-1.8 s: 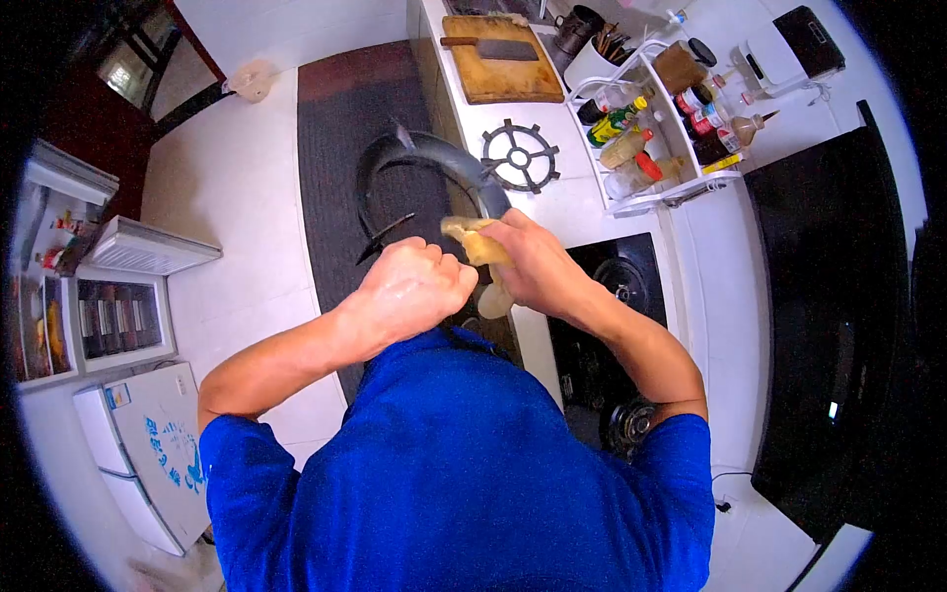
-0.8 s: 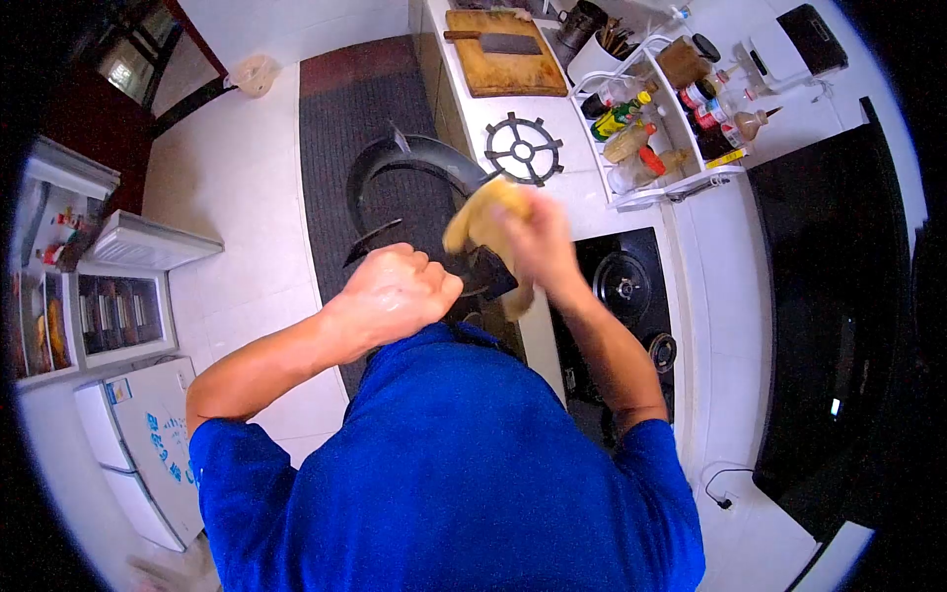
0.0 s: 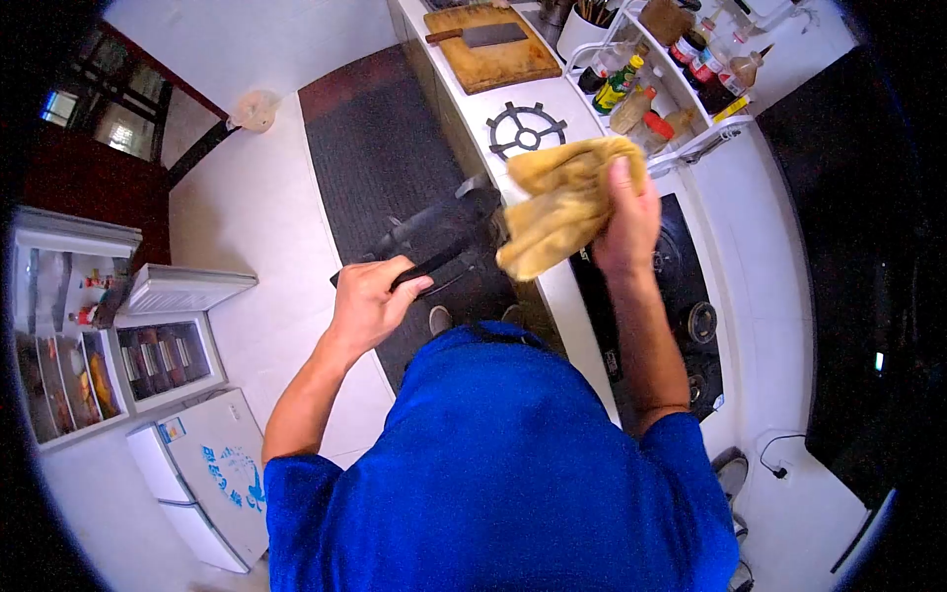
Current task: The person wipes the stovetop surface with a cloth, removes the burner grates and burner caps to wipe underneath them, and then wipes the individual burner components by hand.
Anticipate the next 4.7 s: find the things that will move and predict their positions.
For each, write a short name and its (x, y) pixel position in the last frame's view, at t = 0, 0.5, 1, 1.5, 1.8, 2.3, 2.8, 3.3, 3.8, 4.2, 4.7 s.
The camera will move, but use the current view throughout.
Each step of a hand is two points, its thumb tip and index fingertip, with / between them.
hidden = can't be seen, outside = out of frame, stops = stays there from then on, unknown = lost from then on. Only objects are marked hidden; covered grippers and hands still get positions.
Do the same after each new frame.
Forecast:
large black ring-shaped burner grate: (429, 249) (463, 280) (464, 271) (457, 259) (480, 291) (484, 304) (482, 282) (493, 274) (492, 244) (470, 236) (492, 239)
yellow cleaning cloth: (565, 204) (492, 257) (500, 229) (546, 210) (516, 289) (530, 290) (569, 267) (538, 253) (497, 200) (554, 215) (606, 213)
left hand: (426, 283)/(410, 283) (423, 302)/(416, 314) (439, 298)/(423, 311) (423, 291)/(419, 302) (442, 309)/(428, 326) (459, 322)/(440, 331) (430, 310)/(418, 323) (461, 291)/(450, 300) (440, 234)/(448, 253) (401, 246)/(415, 257) (441, 319)/(419, 304)
right hand: (618, 158)/(600, 147) (512, 272)/(492, 236) (502, 246)/(478, 201) (584, 197)/(523, 192) (520, 290)/(503, 266) (530, 275)/(530, 262) (550, 263)/(556, 245) (539, 230)/(530, 222) (492, 234)/(487, 205) (554, 201)/(559, 182) (640, 169)/(596, 164)

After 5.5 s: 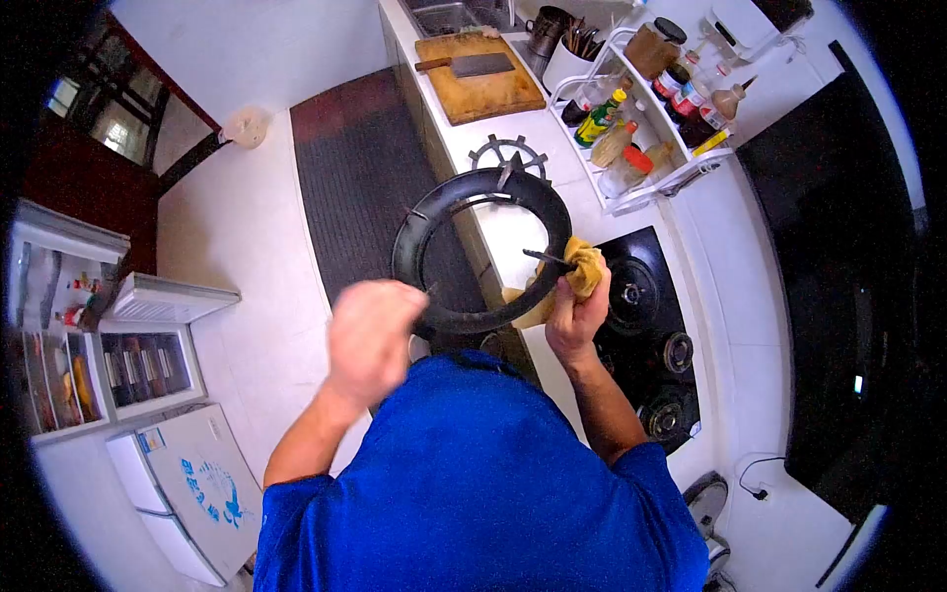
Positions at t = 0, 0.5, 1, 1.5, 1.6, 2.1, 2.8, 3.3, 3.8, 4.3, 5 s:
large black ring-shaped burner grate: (482, 249) (459, 256) (443, 252) (424, 247) (427, 247) (438, 272) (427, 271) (432, 270) (428, 300) (440, 313) (432, 278)
yellow cleaning cloth: (577, 269) (578, 264) (497, 272) (553, 254) (566, 257) (478, 288) (500, 279) (464, 306) (513, 259) (539, 266) (583, 261)
left hand: (411, 322)/(414, 294) (475, 308)/(465, 309) (454, 327)/(449, 326) (434, 322)/(428, 321) (433, 323)/(427, 322) (443, 346)/(438, 344) (429, 332)/(423, 330) (428, 338)/(422, 337) (418, 321)/(407, 322) (400, 347)/(389, 343) (397, 327)/(383, 324)
right hand: (562, 275)/(579, 250) (624, 244)/(600, 225) (509, 288)/(501, 266) (579, 219)/(578, 206) (594, 219)/(574, 205) (489, 304)/(483, 284) (493, 274)/(493, 259) (474, 329)/(472, 318) (509, 288)/(499, 255) (538, 274)/(521, 268) (641, 234)/(603, 221)

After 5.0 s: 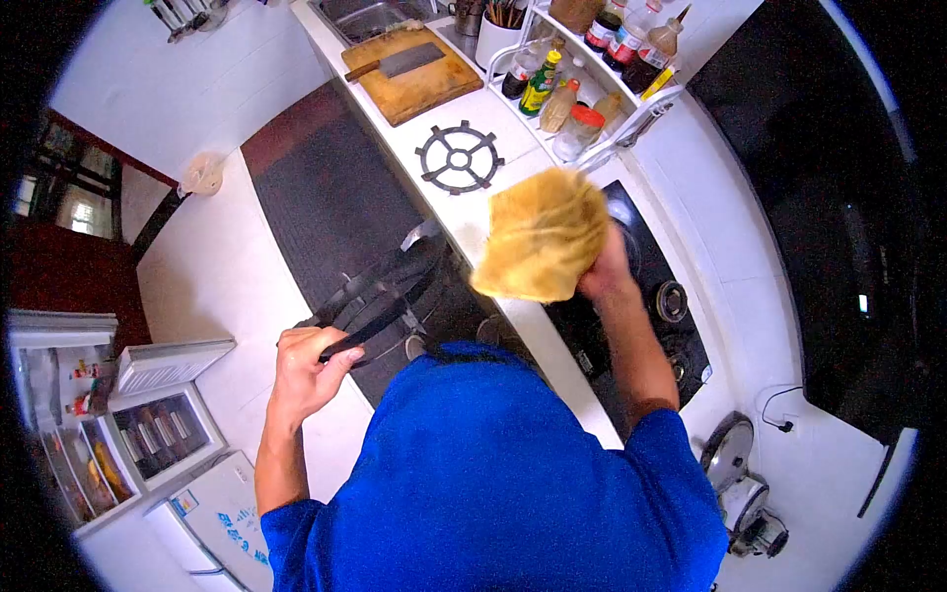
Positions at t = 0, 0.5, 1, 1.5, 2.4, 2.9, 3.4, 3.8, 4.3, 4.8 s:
large black ring-shaped burner grate: (385, 293) (402, 302) (402, 333) (399, 345) (430, 313) (445, 320) (462, 300) (489, 281) (511, 282) (515, 274)
yellow cleaning cloth: (542, 237) (542, 259) (480, 334) (502, 323) (514, 278) (494, 309) (590, 246) (552, 262) (552, 245) (577, 246)
left hand: (361, 350)/(349, 350) (378, 355)/(365, 353) (395, 386)/(381, 378) (389, 402)/(372, 393) (395, 347)/(394, 345) (424, 363)/(407, 356) (413, 345)/(401, 354) (454, 295)/(452, 301) (469, 276)/(470, 286) (474, 285)/(469, 292)
right hand: (596, 195)/(554, 190) (576, 235)/(538, 224) (490, 355)/(457, 323) (496, 354)/(471, 311) (508, 289)/(486, 262) (487, 333)/(469, 306) (588, 259)/(596, 232) (517, 270)/(531, 236) (518, 254)/(538, 219) (548, 254)/(560, 227)

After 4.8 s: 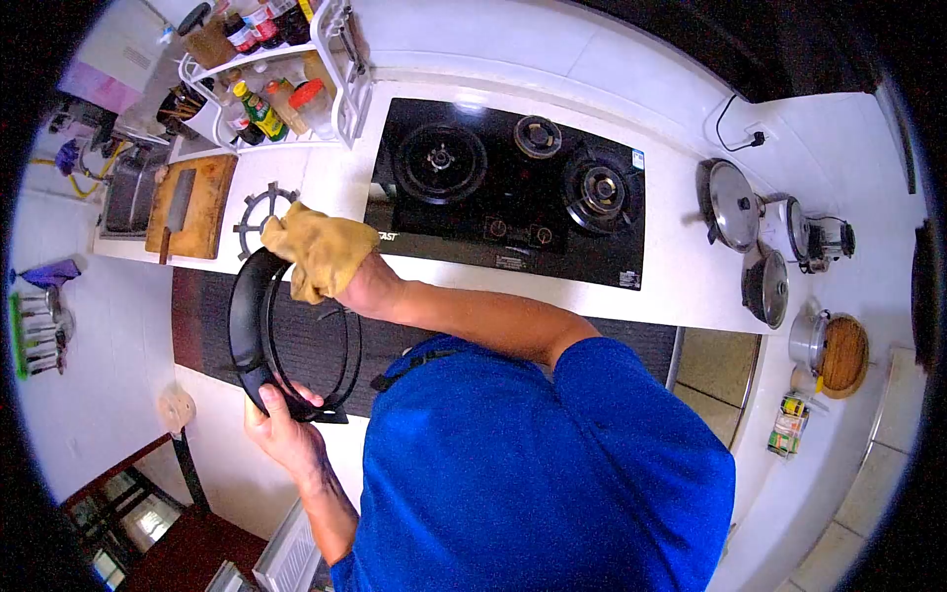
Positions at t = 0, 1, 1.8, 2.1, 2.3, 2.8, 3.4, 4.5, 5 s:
large black ring-shaped burner grate: (293, 333) (259, 332) (264, 354) (244, 383) (267, 384) (264, 393) (277, 399) (278, 416) (271, 381)
yellow cleaning cloth: (320, 249) (324, 290) (343, 288) (324, 308) (336, 316) (302, 354) (336, 326) (347, 339) (331, 341)
left hand: (264, 384)/(281, 380) (241, 411)/(258, 396) (209, 421)/(219, 386) (190, 417)/(190, 382) (199, 400)/(222, 403) (230, 390)/(225, 418) (218, 409)/(235, 432) (222, 460)/(247, 457) (320, 409)/(297, 412)
right hand: (303, 285)/(289, 256) (315, 297)/(302, 290) (337, 311)/(308, 270) (331, 329)/(307, 321) (341, 341)/(314, 331) (309, 379)/(287, 376) (340, 361)/(312, 341) (362, 380)/(324, 360) (341, 372)/(314, 370)

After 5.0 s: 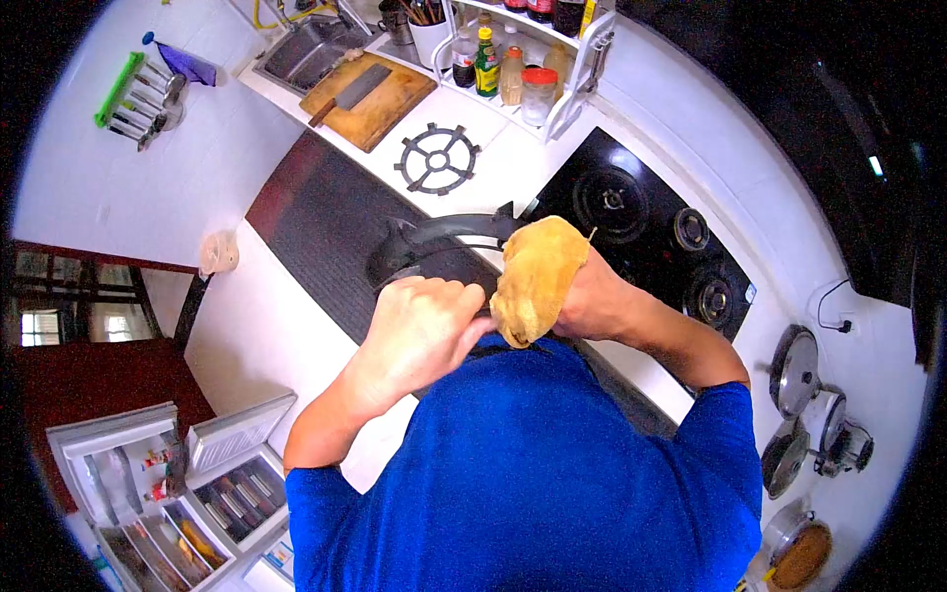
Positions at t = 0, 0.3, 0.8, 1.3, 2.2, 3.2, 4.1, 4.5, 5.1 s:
large black ring-shaped burner grate: (456, 274) (476, 268) (451, 249) (449, 285) (477, 296) (519, 251) (472, 278) (455, 289) (632, 173)
yellow cleaning cloth: (536, 277) (617, 228) (609, 239) (569, 280) (593, 252) (637, 246) (608, 285) (621, 301) (613, 281)
left hand: (484, 326)/(463, 315) (473, 331)/(454, 325) (452, 330)/(438, 319) (443, 359)/(443, 352) (447, 374)/(444, 365) (497, 318)/(483, 316) (439, 335)/(425, 332) (417, 314)/(413, 326) (562, 233)/(574, 222)
right hand: (522, 307)/(503, 290) (615, 228)/(627, 189) (606, 236)/(613, 212) (549, 302)/(540, 251) (581, 272)/(568, 228) (618, 259)/(621, 211) (607, 288)/(608, 271) (627, 301)/(627, 288) (609, 278)/(612, 281)

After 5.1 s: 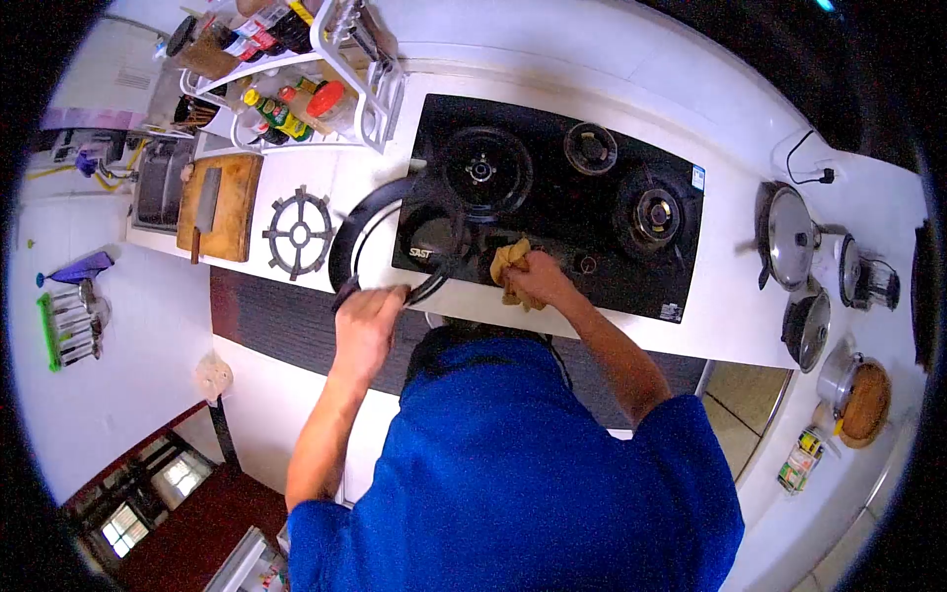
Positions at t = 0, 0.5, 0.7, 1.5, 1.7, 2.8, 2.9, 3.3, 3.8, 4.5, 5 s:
large black ring-shaped burner grate: (397, 243) (403, 220) (379, 230) (402, 250) (406, 251) (448, 245) stops
yellow cleaning cloth: (513, 272) (531, 288) (538, 311) (628, 338) (646, 334) (604, 437) (604, 435) (646, 367) (627, 289) (523, 381) (425, 431)
round metal burner cap: (589, 148) (589, 148) (589, 148) (589, 148) (589, 148) (588, 147) (585, 150) (592, 218) (573, 325) (489, 424) (419, 465)
left hand: (396, 309)/(401, 291) (389, 267)/(400, 256) (369, 282)/(378, 270) (399, 293)/(405, 278) (398, 292)/(403, 277) (577, 144)/(575, 152) (571, 146)/(571, 151) (566, 219)/(556, 219) (535, 332)/(531, 327) (469, 419)/(456, 392) (404, 442)/(406, 429)
right hand: (505, 275)/(515, 269) (521, 296)/(537, 296) (534, 303)/(550, 300) (635, 326)/(644, 322) (651, 327)/(655, 321) (625, 438)/(621, 431) (625, 436)/(620, 429) (678, 373)/(666, 353) (653, 282)/(633, 259) (513, 401)/(513, 367) (428, 437)/(420, 425)

